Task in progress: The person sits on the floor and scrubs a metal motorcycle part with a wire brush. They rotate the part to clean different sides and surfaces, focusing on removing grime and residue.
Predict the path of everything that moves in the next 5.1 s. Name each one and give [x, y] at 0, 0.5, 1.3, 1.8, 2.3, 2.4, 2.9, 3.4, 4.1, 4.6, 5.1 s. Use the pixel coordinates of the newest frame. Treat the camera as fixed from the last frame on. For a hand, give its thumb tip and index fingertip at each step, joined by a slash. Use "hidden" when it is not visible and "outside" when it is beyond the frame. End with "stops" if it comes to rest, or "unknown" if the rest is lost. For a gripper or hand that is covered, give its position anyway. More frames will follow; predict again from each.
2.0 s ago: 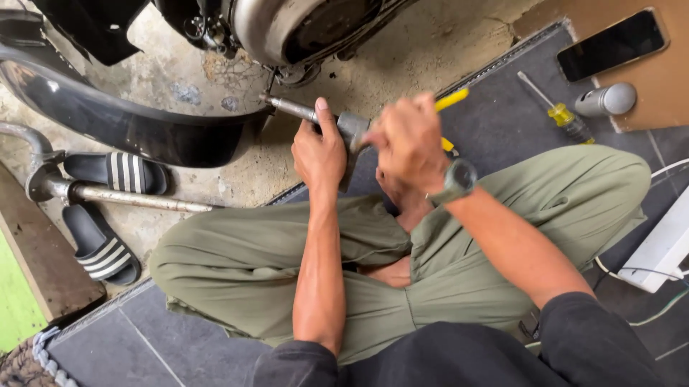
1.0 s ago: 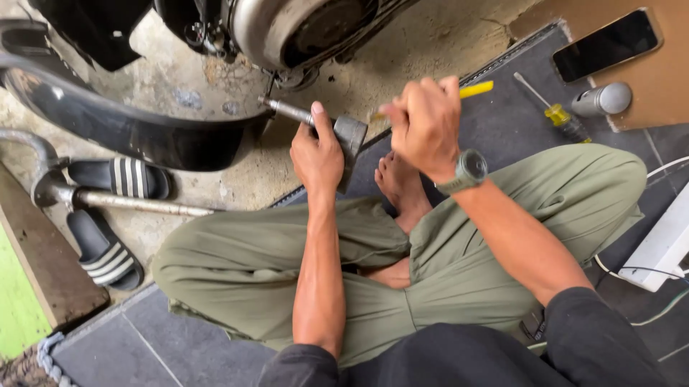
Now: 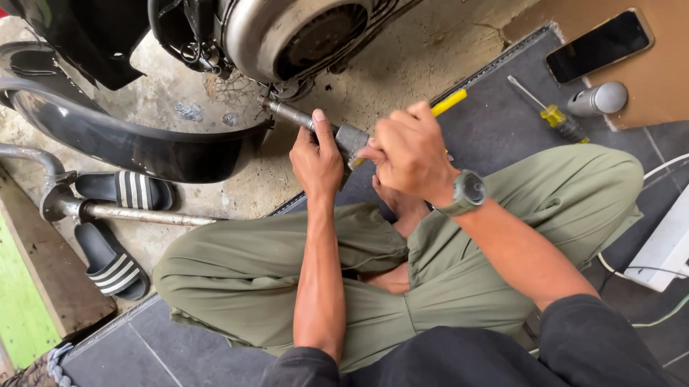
gray forked metal motorcycle part with axle shaft: [344, 138] [338, 146] [328, 160] [332, 163] [331, 165] [330, 168] [336, 169] [339, 164] [337, 170] [333, 168] [311, 180]
yellow-handled wire brush: [409, 128] [428, 107] [412, 116] [391, 138] [388, 143] [407, 118] [396, 134] [390, 142] [417, 119] [396, 140] [412, 112]
left hand: [317, 116]/[328, 145] [306, 124]/[332, 133] [289, 140]/[319, 144] [291, 142]/[324, 147] [292, 141]/[325, 147] [294, 145]/[326, 152] [301, 140]/[332, 151] [312, 137]/[341, 147] [301, 139]/[335, 152] [294, 142]/[329, 151] [265, 148]/[301, 161]
right hand: [354, 157]/[384, 153] [377, 120]/[407, 125] [361, 133]/[388, 132] [348, 164]/[371, 162] [344, 180]/[373, 174] [360, 142]/[389, 141] [350, 168]/[377, 161] [342, 178]/[373, 172] [367, 140]/[394, 140] [352, 174]/[375, 169] [406, 101]/[411, 112]

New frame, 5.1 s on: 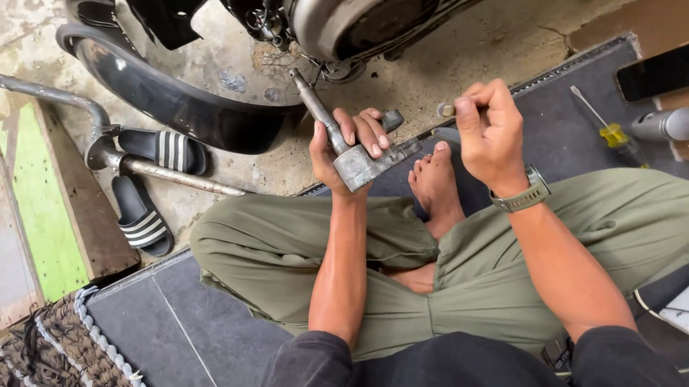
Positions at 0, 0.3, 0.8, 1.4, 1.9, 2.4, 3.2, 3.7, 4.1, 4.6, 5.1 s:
gray forked metal motorcycle part with axle shaft: [356, 166] [362, 168] [383, 151] [398, 142] [397, 142] [402, 125] [404, 113] stops
yellow-handled wire brush: [472, 111] [453, 131] [464, 133] [471, 125] [472, 123] [526, 95] [470, 119] [457, 115] [461, 111] [449, 127] [452, 118]
left hand: [316, 126]/[349, 145] [326, 129]/[355, 149] [341, 111]/[385, 110] [353, 107]/[391, 80] [351, 109]/[388, 79] [410, 132]/[386, 84] [408, 122]/[378, 83] [406, 122]/[376, 84] [406, 120]/[377, 81] [407, 120]/[377, 80] [406, 121]/[379, 86]
right hand: [468, 98]/[469, 111] [413, 185]/[433, 121] [407, 165]/[436, 94] [418, 154]/[443, 89] [422, 150]/[446, 88] [502, 95]/[517, 70] [447, 99]/[448, 113] [439, 96]/[443, 109] [442, 94]/[445, 107] [426, 116]/[433, 121] [436, 102]/[443, 113]

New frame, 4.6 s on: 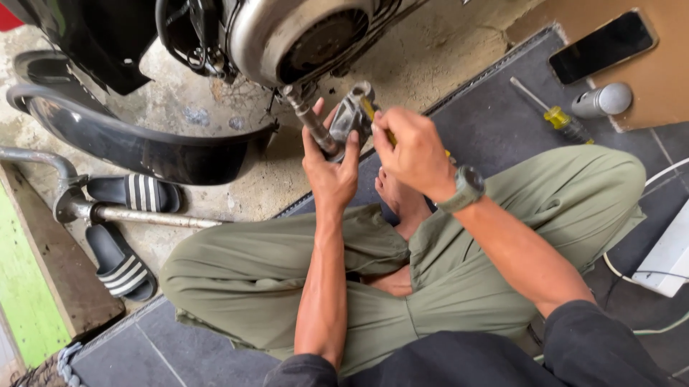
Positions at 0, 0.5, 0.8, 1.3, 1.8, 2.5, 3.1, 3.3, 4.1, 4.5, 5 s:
gray forked metal motorcycle part with axle shaft: [346, 123] [348, 125] [342, 125] [341, 127] [342, 126] [353, 131] [351, 145] [351, 143] [347, 150] [347, 141] [345, 135]
yellow-handled wire brush: [396, 133] [398, 125] [394, 130] [395, 129] [389, 129] [452, 95] [442, 115] [441, 114] [434, 122] [430, 137] [390, 141]
left hand: [354, 133]/[318, 101] [352, 135]/[321, 105] [349, 135]/[316, 105] [349, 136]/[315, 105] [348, 134]/[315, 105] [344, 138]/[312, 105] [343, 151]/[311, 112] [343, 151]/[312, 111] [339, 154]/[310, 107] [345, 151]/[306, 106] [351, 142]/[316, 106]
right hand: [374, 126]/[381, 130] [380, 112]/[389, 121] [369, 121]/[375, 130] [368, 115]/[377, 133] [367, 114]/[377, 130] [445, 72]/[452, 81] [440, 93]/[446, 89] [437, 97]/[443, 93] [430, 115]/[436, 108] [407, 121]/[412, 121] [372, 130]/[378, 138]

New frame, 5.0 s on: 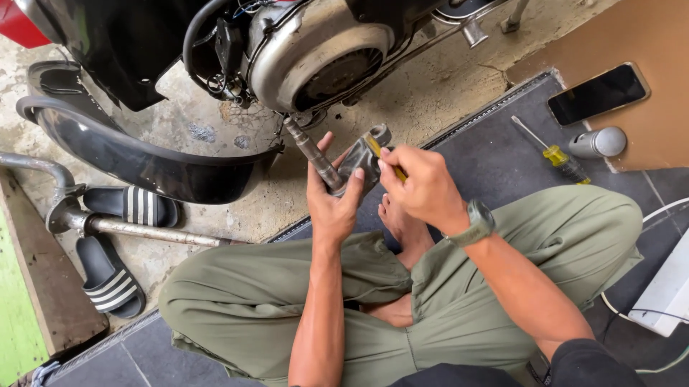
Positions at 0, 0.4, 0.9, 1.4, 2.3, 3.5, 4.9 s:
yellow-handled wire brush: [401, 173] [412, 164] [416, 152] [401, 168] [383, 182] [385, 181] [381, 188]
left hand: [362, 172]/[329, 135] [359, 166]/[324, 131] [344, 161]/[322, 134] [335, 166]/[326, 140] [333, 165]/[317, 142] stops
right hand: [383, 161]/[388, 169] [392, 151]/[397, 159] [397, 142]/[398, 146] [372, 159]/[383, 174] [368, 168]/[374, 181] [371, 169]/[377, 182] [367, 178]/[377, 193]

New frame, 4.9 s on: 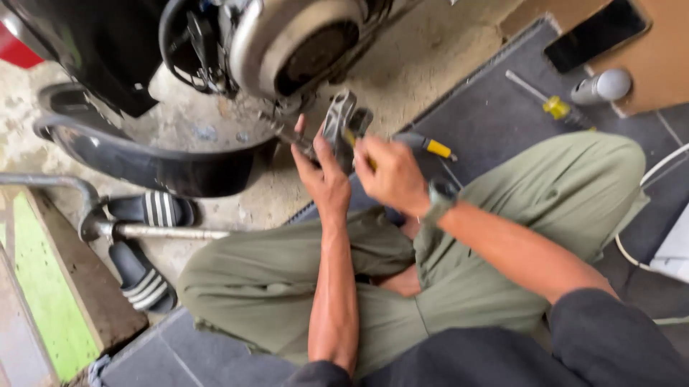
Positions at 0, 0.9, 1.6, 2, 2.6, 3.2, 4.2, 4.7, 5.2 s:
gray forked metal motorcycle part with axle shaft: [334, 131] [338, 138] [354, 150] [351, 155] [340, 148] [340, 142] [340, 146] [349, 165] [371, 193]
yellow-handled wire brush: [370, 159] [373, 150] [439, 101] [445, 100] [418, 123] [409, 129] [435, 107] [438, 117] [432, 146]
left hand: [314, 143]/[299, 119] [324, 145]/[307, 124] [315, 142]/[308, 111] [305, 146]/[310, 117] [319, 147]/[297, 127] [327, 143]/[288, 129] [327, 143]/[285, 121] [290, 162]/[307, 126] [295, 188]/[343, 192]
right hand: [356, 151]/[367, 165] [356, 138]/[367, 150] [441, 75]/[441, 77] [445, 74]/[446, 75] [392, 119]/[396, 120] [383, 123]/[395, 136] [399, 107]/[405, 108] [413, 110]/[419, 89] [411, 153]/[418, 112]

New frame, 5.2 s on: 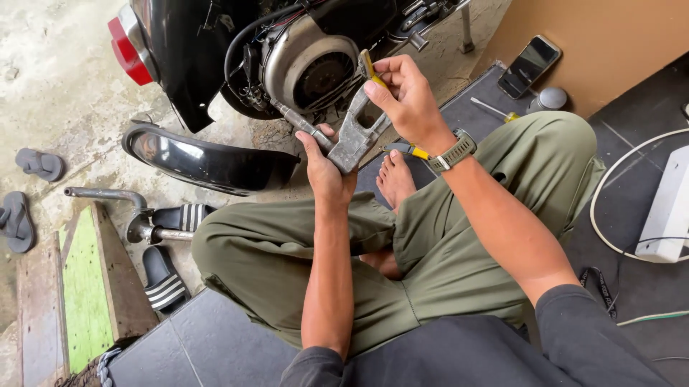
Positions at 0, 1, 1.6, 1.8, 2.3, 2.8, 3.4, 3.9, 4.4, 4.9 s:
gray forked metal motorcycle part with axle shaft: [351, 140] [351, 149] [351, 126] [346, 121] [301, 126] [301, 139] [323, 123] [318, 132] [321, 140] [321, 145]
yellow-handled wire brush: [383, 88] [388, 108] [410, 89] [405, 97] [433, 46] [385, 40] [354, 35] outside [335, 60] [347, 68]
left hand: [298, 133]/[331, 136] [277, 135]/[339, 117] [299, 144]/[317, 102] [366, 145]/[317, 120] [299, 137]/[288, 111] [290, 137]/[293, 126] [291, 103]/[327, 95] [291, 116]/[322, 108] [292, 123]/[326, 116] [294, 128]/[328, 123]
right hand: [368, 87]/[374, 70] [380, 94]/[382, 71] [407, 67]/[417, 43] [406, 72]/[419, 54] [411, 48]/[439, 49] outside/[439, 108] [333, 51]/[331, 44] outside [323, 81]/[321, 76] [334, 81]/[332, 76]

